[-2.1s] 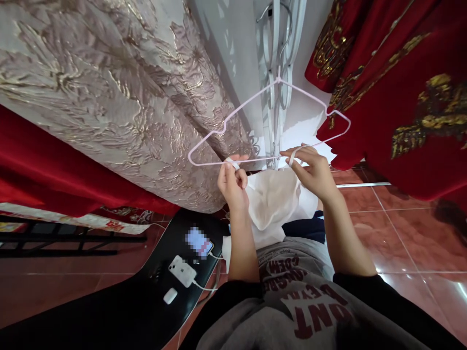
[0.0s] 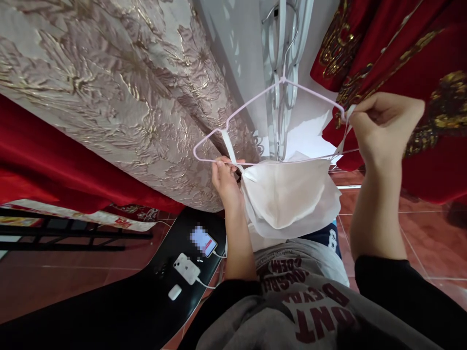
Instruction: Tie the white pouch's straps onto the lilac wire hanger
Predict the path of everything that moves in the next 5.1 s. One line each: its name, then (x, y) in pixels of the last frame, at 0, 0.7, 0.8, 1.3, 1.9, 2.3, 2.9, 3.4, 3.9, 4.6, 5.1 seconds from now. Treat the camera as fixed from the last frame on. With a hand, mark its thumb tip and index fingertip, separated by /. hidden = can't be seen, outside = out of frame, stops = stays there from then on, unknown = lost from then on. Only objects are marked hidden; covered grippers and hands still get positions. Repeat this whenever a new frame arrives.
white pouch with straps: (287, 198) (280, 199) (279, 202) (268, 198) (277, 198) (275, 199) (285, 194) (283, 204) (261, 202) (273, 202) (291, 197)
left hand: (220, 156)/(229, 164) (242, 170)/(247, 177) (239, 171)/(247, 175) (225, 159)/(234, 157) (236, 155)/(242, 167) (233, 156)/(240, 166) (237, 158)/(244, 169) (244, 158)/(247, 169) unknown
right hand: (351, 111)/(346, 123) (282, 170)/(274, 159) (282, 171)/(272, 161) (277, 174)/(269, 162) (314, 159)/(312, 159) (322, 134)/(320, 113) (337, 123)/(348, 96) (296, 155)/(294, 161) (286, 166)/(283, 165) (283, 169)/(283, 169) (386, 135)/(382, 128)

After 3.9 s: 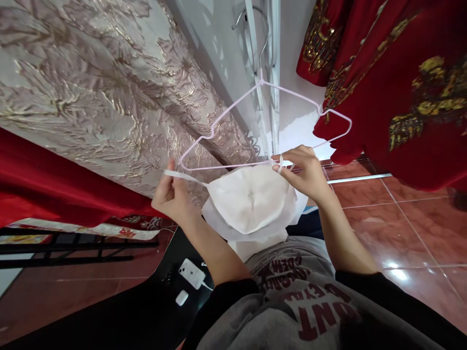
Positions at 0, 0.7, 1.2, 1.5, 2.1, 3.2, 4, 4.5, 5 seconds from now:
lilac wire hanger: (264, 126) (264, 126) (266, 125) (263, 125) (271, 123) (260, 126) (274, 125) (266, 123) (270, 127)
white pouch with straps: (252, 204) (264, 203) (285, 196) (272, 200) (267, 199) (267, 199) (283, 205) (250, 198) (270, 203)
right hand: (273, 166)/(272, 166) (271, 170)/(273, 170) (369, 127)/(366, 121) (315, 122)/(319, 120) (267, 170)/(260, 160) (316, 140)/(315, 129) (310, 147)/(302, 146) (292, 149)/(280, 158) (291, 158)/(281, 161)

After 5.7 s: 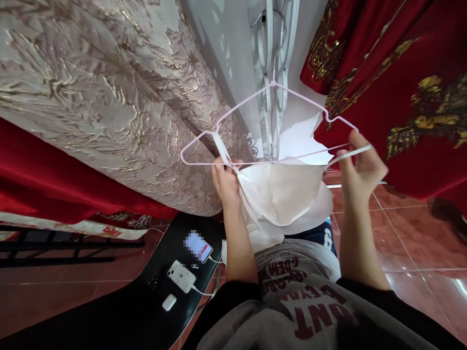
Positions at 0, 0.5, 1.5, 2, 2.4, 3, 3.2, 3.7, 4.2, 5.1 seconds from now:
white pouch with straps: (282, 199) (274, 200) (261, 201) (275, 200) (293, 202) (254, 200) (262, 201) (270, 203) (289, 198) (271, 200)
left hand: (217, 163)/(226, 163) (222, 162)/(231, 164) (215, 162)/(224, 162) (219, 159)/(227, 170) (225, 158)/(231, 169) unknown
right hand: (337, 151)/(347, 131) (322, 132)/(318, 116) (273, 178)/(264, 164) (328, 130)/(322, 124) (370, 140)/(377, 135) (302, 150)/(295, 166) (297, 153)/(293, 171) (295, 159)/(289, 164) (342, 125)/(345, 118) (281, 162)/(275, 162)

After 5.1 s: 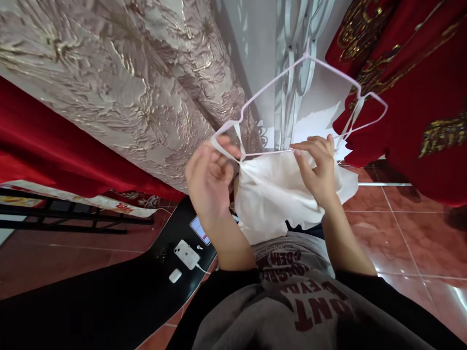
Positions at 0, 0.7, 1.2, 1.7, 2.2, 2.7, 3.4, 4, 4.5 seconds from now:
lilac wire hanger: (302, 109) (292, 110) (292, 110) (305, 110) (299, 111) (298, 113) (300, 110) (292, 111) (298, 110)
white pouch with straps: (283, 193) (283, 191) (284, 189) (291, 198) (264, 192) (277, 194) (301, 190) (284, 192) (286, 193)
left hand: (207, 141)/(226, 142) (227, 139)/(242, 149) (230, 139)/(241, 151) (248, 144)/(254, 153) (206, 141)/(203, 132) (214, 127)/(226, 138) (226, 145)/(236, 158) (230, 145)/(237, 156) (220, 149)/(240, 151)
right hand: (296, 153)/(290, 152) (328, 154)/(328, 149) (360, 110)/(373, 88) (309, 154)/(307, 147) (295, 159)/(292, 156) (294, 160)/(288, 154) (408, 104)/(406, 107) (295, 157)/(288, 147) (299, 160)/(289, 151)

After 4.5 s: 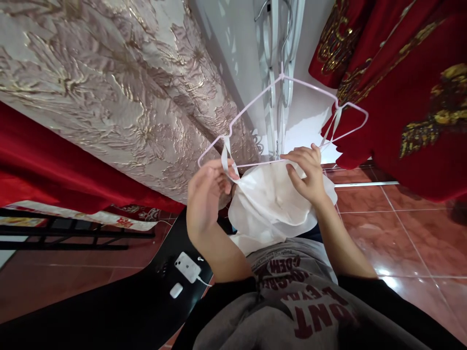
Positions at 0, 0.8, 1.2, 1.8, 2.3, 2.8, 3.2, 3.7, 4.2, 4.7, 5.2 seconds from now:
lilac wire hanger: (282, 122) (272, 121) (278, 123) (283, 121) (281, 124) (287, 123) (283, 121) (283, 123) (282, 121) (279, 122) (274, 122)
white pouch with straps: (276, 199) (273, 197) (278, 195) (274, 201) (262, 202) (273, 200) (285, 196) (279, 199) (273, 198) (264, 198) (274, 196)
left hand: (208, 163)/(230, 163) (219, 155)/(232, 164) (224, 155)/(236, 166) (232, 162)/(239, 163) (211, 143)/(211, 132) (221, 153)/(223, 156) (217, 157)/(226, 164) (219, 155)/(228, 164) (229, 167)/(239, 169) (204, 160)/(203, 154) (224, 157)/(229, 165)
right hand: (289, 167)/(278, 159) (318, 155)/(323, 133) (359, 107)/(371, 91) (295, 165)/(289, 160) (295, 169)/(290, 168) (296, 168)/(293, 171) (372, 141)/(378, 129) (365, 110)/(361, 108) (280, 166)/(271, 158) (281, 169)/(273, 159) (320, 152)/(325, 131)

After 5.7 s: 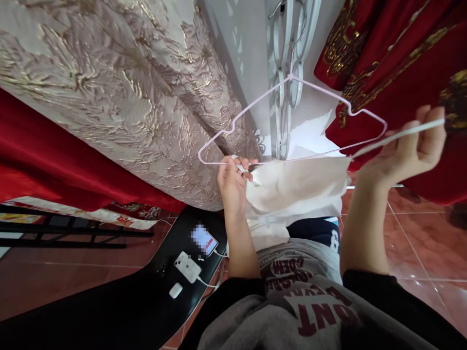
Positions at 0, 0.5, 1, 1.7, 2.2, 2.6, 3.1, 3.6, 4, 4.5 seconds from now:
white pouch with straps: (292, 193) (280, 200) (273, 199) (282, 200) (295, 192) (288, 196) (284, 197) (278, 200) (275, 197) (281, 194)
left hand: (234, 156)/(239, 164) (226, 165)/(231, 162) (228, 139)/(237, 132) (237, 158)/(240, 163) (228, 156)/(232, 162) (230, 155)/(232, 162) (238, 155)/(239, 159) (222, 170)/(236, 175) (179, 152)/(190, 134) (237, 157)/(243, 159)
right hand: (404, 128)/(422, 112) (298, 164)/(293, 160) (295, 169)/(293, 162) (317, 159)/(320, 146) (351, 113)/(349, 118) (331, 127)/(340, 119) (289, 165)/(279, 150) (293, 165)/(283, 159) (290, 168)/(281, 159) (313, 162)/(325, 140)

